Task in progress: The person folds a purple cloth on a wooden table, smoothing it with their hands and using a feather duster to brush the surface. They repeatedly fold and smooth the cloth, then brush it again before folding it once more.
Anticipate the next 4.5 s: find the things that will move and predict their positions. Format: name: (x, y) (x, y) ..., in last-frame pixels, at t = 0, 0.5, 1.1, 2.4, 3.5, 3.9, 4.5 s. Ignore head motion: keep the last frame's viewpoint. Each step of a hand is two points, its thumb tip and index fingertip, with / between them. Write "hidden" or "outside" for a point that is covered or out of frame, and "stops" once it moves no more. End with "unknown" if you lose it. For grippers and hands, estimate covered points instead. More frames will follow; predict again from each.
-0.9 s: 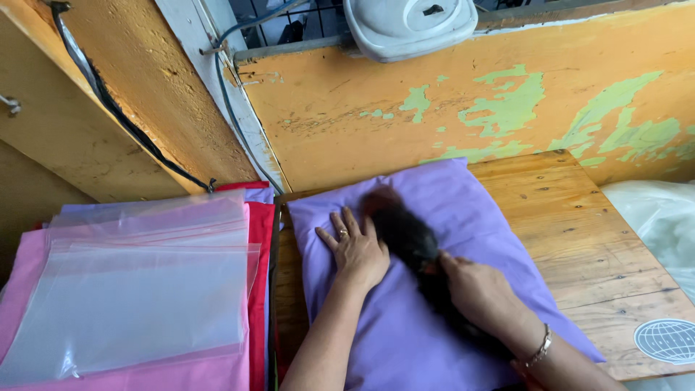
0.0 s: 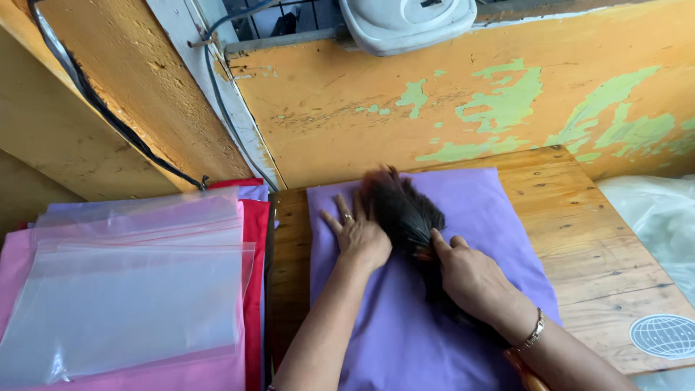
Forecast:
purple cloth: (429, 288) (436, 286) (424, 282) (424, 283) (430, 278) (419, 283) (411, 285)
dark feather duster: (432, 258) (549, 232) (552, 224) stops
left hand: (379, 233)/(369, 194) (362, 226)/(346, 209) (415, 253)/(409, 221) (440, 292)/(416, 251) (407, 283)/(385, 240) (406, 274)/(372, 239) (410, 262)/(398, 234)
right hand: (453, 264)/(435, 230) (546, 225)/(554, 230) (421, 280)/(418, 240) (436, 191)/(436, 173) (458, 190)/(453, 180) (440, 211)/(464, 180) (443, 212)/(450, 162)

